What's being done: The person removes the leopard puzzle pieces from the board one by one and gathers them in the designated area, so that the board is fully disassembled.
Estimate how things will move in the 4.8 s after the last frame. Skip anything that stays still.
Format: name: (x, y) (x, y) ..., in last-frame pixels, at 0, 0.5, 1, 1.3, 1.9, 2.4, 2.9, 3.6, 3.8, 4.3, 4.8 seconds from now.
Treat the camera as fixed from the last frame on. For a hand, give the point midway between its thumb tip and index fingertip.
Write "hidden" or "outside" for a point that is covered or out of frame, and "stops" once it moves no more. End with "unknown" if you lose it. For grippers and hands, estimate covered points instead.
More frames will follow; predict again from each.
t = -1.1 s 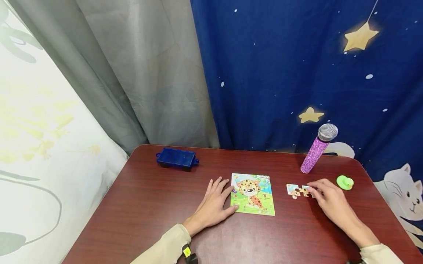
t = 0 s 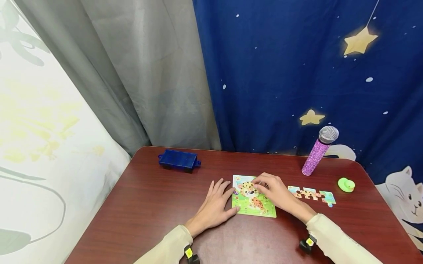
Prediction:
green edge puzzle piece with purple spot: (241, 195) (241, 195) (241, 195) (241, 194) (241, 193) (245, 188) (261, 182) (289, 192) (293, 195) (298, 205) (298, 207)
right hand: (249, 186) (242, 191) (240, 194) (240, 194) (241, 193) (247, 188) (260, 183) (291, 191) (295, 194) (300, 203) (298, 204)

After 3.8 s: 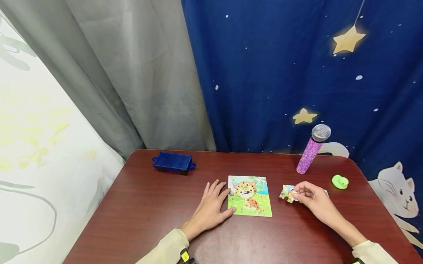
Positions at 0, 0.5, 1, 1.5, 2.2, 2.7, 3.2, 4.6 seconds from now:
green edge puzzle piece with purple spot: (288, 194) (293, 204) (293, 206) (293, 206) (291, 207) (291, 207) hidden hidden
right hand: (290, 193) (295, 202) (293, 202) (294, 203) (290, 198) (275, 194) (260, 195) (247, 192)

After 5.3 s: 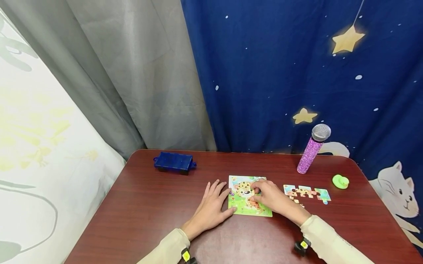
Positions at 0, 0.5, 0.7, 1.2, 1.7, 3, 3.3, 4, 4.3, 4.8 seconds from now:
leopard face puzzle piece: (249, 195) (249, 195) (249, 195) (249, 195) (249, 195) (249, 194) (249, 193) (248, 193) (248, 192) (256, 187)
right hand: (246, 196) (247, 195) (247, 195) (247, 194) (245, 191) (246, 192) (246, 192) (246, 188) (245, 189) (255, 184)

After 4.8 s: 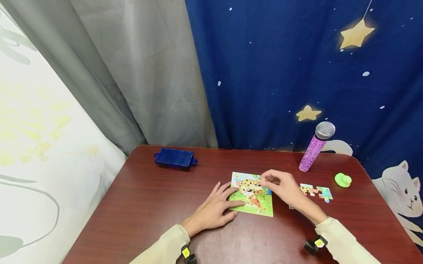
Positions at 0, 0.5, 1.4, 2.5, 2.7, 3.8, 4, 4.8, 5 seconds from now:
leopard face puzzle piece: (258, 186) (292, 190) (313, 206) stops
right hand: (257, 182) (291, 184) (310, 199) (302, 196) (291, 196) (253, 191) (254, 191) (260, 190) (266, 187)

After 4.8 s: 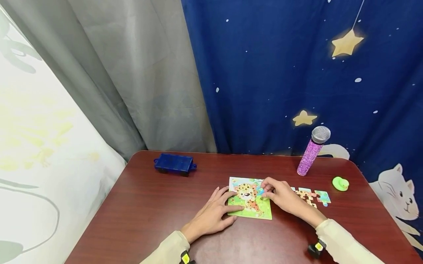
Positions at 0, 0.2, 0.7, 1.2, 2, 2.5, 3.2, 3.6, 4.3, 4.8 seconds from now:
blue-green edge puzzle piece: (262, 194) (263, 192) (287, 194) (309, 196) (333, 214) (328, 212) stops
right hand: (258, 193) (265, 191) (288, 191) (311, 195) (337, 211) (332, 210) (330, 209) (330, 208) (276, 202) (247, 206)

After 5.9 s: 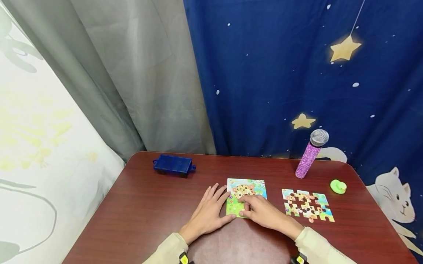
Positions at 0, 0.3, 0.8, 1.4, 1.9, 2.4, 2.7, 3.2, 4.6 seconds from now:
green grass corner puzzle piece: (235, 210) (235, 210) (235, 209) (235, 207) (237, 207) (249, 208) (264, 210) (285, 216) (296, 226)
right hand: (235, 208) (235, 208) (235, 209) (236, 208) (237, 209) (249, 208) (265, 210) (285, 214) (293, 223)

